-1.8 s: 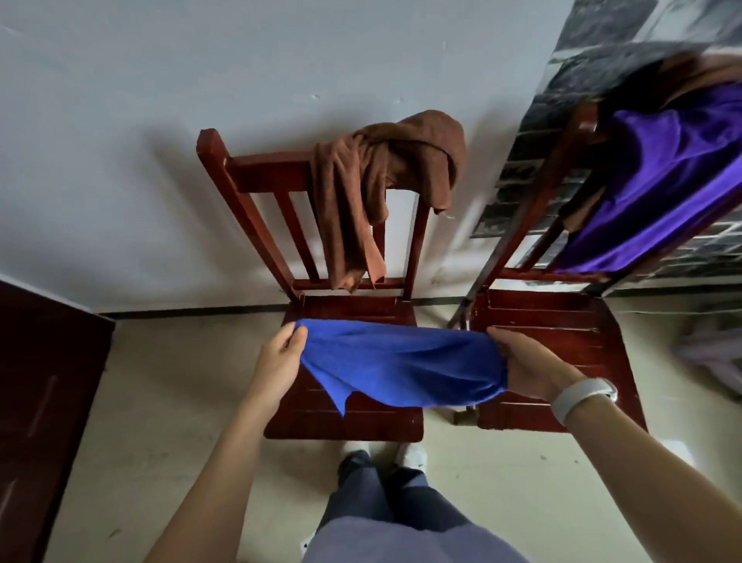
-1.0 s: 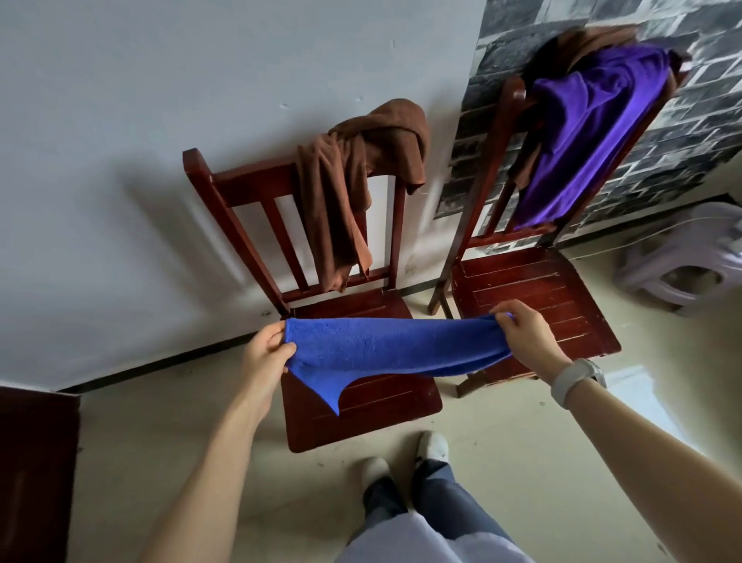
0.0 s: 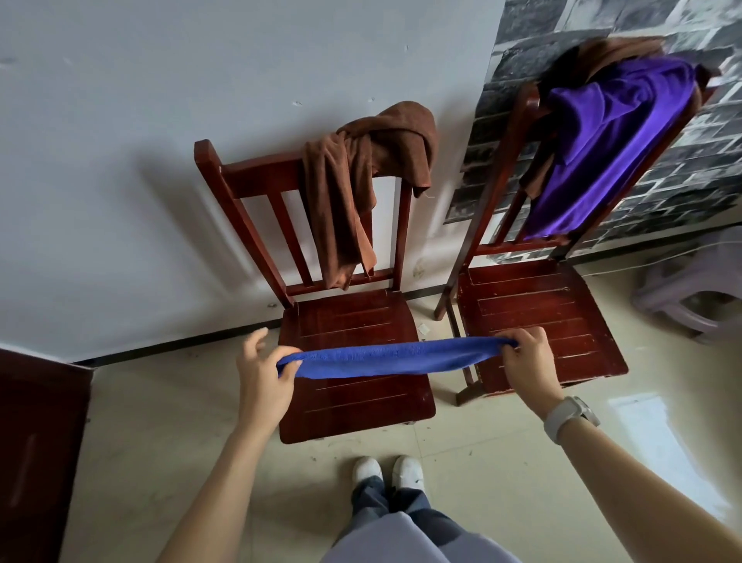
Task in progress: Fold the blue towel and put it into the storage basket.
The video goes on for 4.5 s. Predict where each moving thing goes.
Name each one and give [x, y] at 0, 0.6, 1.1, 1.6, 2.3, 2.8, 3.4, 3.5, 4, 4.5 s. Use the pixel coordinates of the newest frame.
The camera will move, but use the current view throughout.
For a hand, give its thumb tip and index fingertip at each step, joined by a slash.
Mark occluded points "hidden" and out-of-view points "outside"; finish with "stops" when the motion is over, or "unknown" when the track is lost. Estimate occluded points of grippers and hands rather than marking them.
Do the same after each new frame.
blue towel: [397, 358] [363, 376] [359, 361] [357, 358] [358, 356] [357, 360] [357, 361] [357, 360] [357, 357] [350, 323]
left hand: [290, 364]/[296, 355] [272, 342]/[273, 339] [288, 328]/[279, 324] [314, 416]/[306, 425] [305, 429]/[305, 437] [313, 433]/[315, 434] [309, 432]/[309, 435] [308, 430]/[309, 431] [300, 420]/[301, 422] [257, 334]/[251, 337]
right hand: [510, 346]/[498, 337] [450, 316]/[447, 313] [413, 314]/[415, 307] [428, 379]/[430, 381] [440, 388]/[439, 395] [431, 405]/[431, 410] [435, 413]/[432, 411] [434, 411]/[431, 409] [436, 397]/[436, 396] [446, 301]/[448, 300]

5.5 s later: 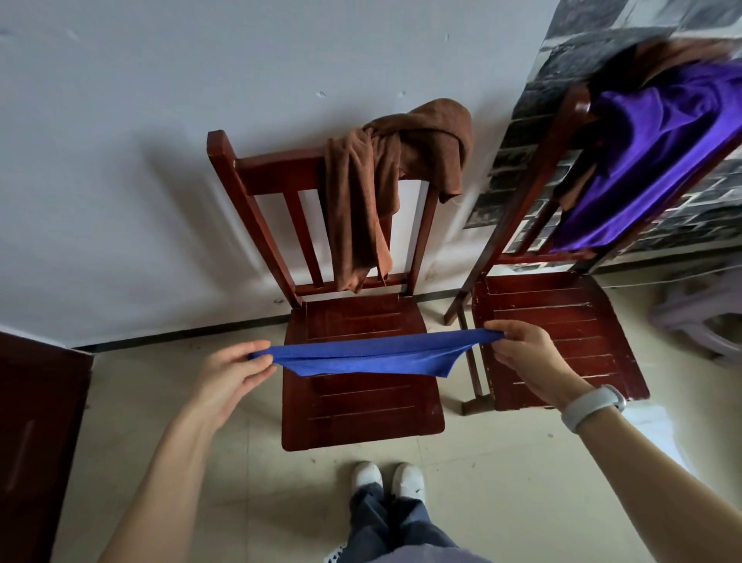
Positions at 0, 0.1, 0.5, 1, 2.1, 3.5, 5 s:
blue towel: [377, 353] [376, 354] [390, 358] [386, 360] [374, 426] [359, 379] [362, 386]
left hand: [269, 362]/[270, 341] [272, 375]/[272, 345] [266, 369]/[268, 350] [274, 372]/[271, 369] [263, 399]/[259, 397] [286, 404]/[288, 409] [332, 430]/[327, 422]
right hand: [496, 347]/[482, 328] [491, 346]/[483, 326] [515, 309]/[502, 302] [525, 319]/[513, 312] [474, 363]/[472, 360] [434, 381]/[434, 382] [401, 411]/[404, 413]

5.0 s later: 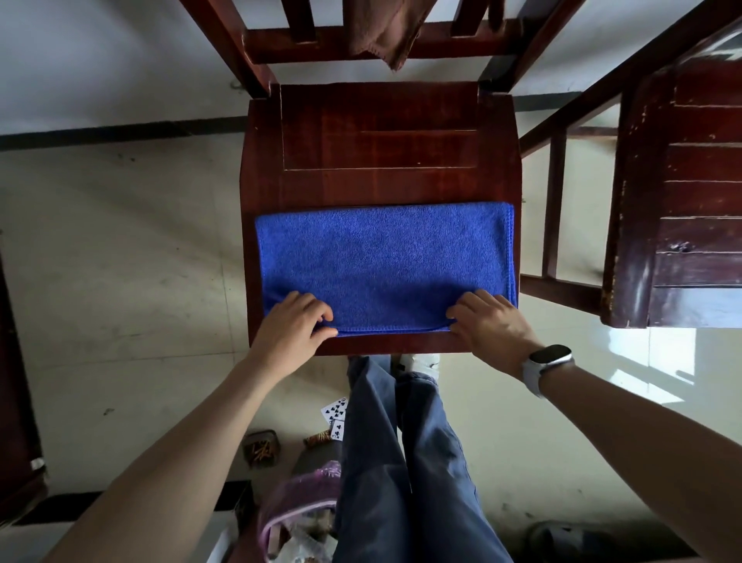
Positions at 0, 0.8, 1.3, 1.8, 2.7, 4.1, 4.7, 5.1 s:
blue towel: [386, 268] [386, 269] [386, 272] [387, 272] [395, 276] [303, 284] stops
left hand: [332, 334]/[323, 322] [313, 330]/[325, 319] [327, 334]/[330, 323] [360, 291]/[341, 239] [332, 250]/[288, 208] [256, 308]/[269, 300] [266, 314]/[277, 308] [255, 314]/[260, 321]
right hand: [454, 321]/[455, 319] [473, 321]/[459, 317] [457, 334]/[447, 322] [415, 274]/[413, 231] [486, 228]/[499, 189] [283, 257]/[276, 249] [306, 217]/[313, 200] [287, 222]/[296, 201]

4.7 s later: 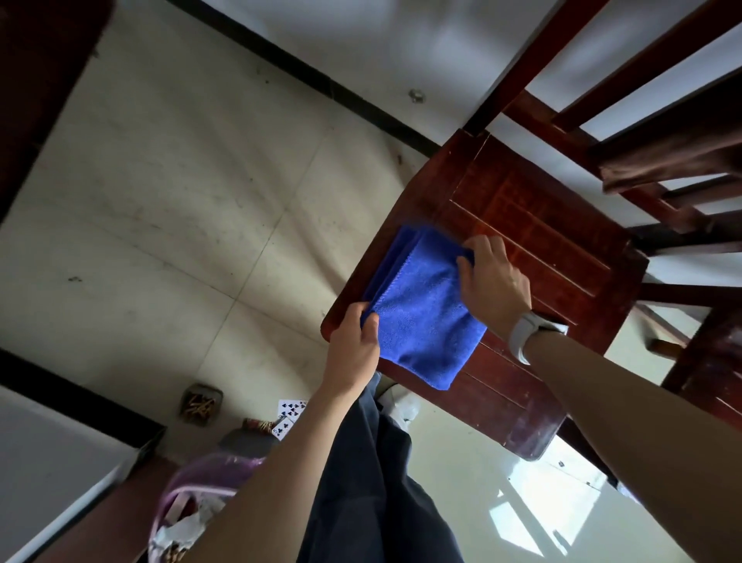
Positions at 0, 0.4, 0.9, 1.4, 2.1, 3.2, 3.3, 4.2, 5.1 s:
blue towel: [423, 306] [418, 306] [424, 304] [426, 307] [457, 321] [690, 472] outside outside outside
left hand: [369, 311]/[374, 308] [360, 304]/[348, 309] [373, 270]/[362, 273] [410, 297]/[426, 264] [417, 272]/[405, 254] [690, 405]/[656, 373] outside outside outside
right hand: [461, 255]/[469, 244] [442, 248]/[452, 234] [419, 308]/[423, 270] [417, 382]/[415, 339] [524, 323]/[534, 315] outside outside outside outside

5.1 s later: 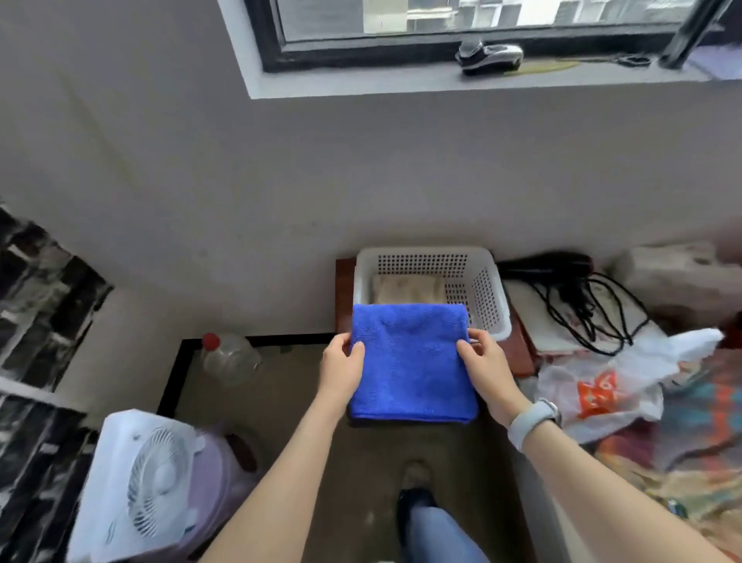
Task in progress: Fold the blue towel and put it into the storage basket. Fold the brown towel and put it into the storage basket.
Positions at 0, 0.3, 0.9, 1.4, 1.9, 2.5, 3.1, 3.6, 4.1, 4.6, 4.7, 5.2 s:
blue towel: [412, 362] [418, 286] [406, 296] [394, 297] stops
left hand: [358, 340]/[357, 332] [377, 277]/[375, 273] [396, 322]/[390, 272] [400, 318]/[393, 272] [325, 268]/[314, 257] outside unknown
right hand: [459, 339]/[453, 332] [453, 274]/[451, 269] [425, 324]/[422, 289] [427, 316]/[420, 285] [384, 270]/[373, 269] outside unknown

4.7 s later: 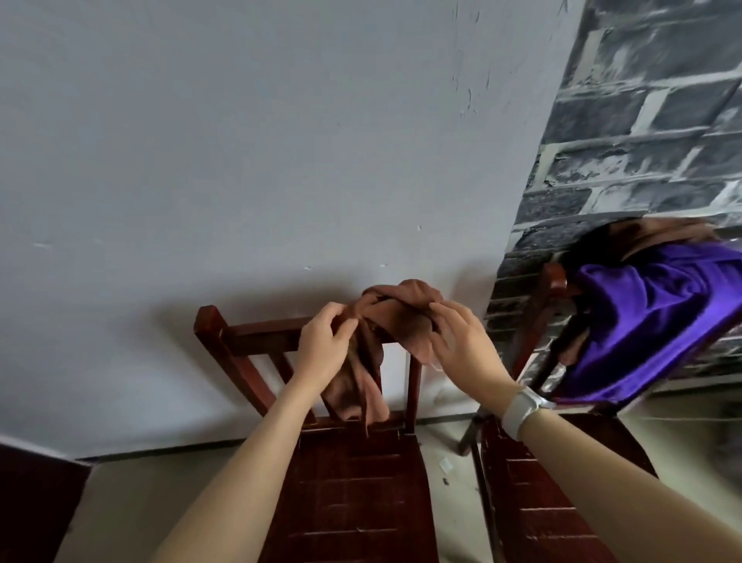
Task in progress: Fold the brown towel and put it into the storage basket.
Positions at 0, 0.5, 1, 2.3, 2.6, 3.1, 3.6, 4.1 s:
brown towel: [379, 333] [479, 477] outside outside outside [574, 557] outside outside
left hand: [352, 316]/[353, 313] [493, 493]/[509, 491] [575, 552]/[566, 528] outside [603, 501]/[619, 511] [479, 521]/[489, 502] outside outside
right hand: [430, 330]/[429, 301] [521, 531]/[528, 536] [635, 533]/[614, 519] outside outside outside outside/[586, 540] outside

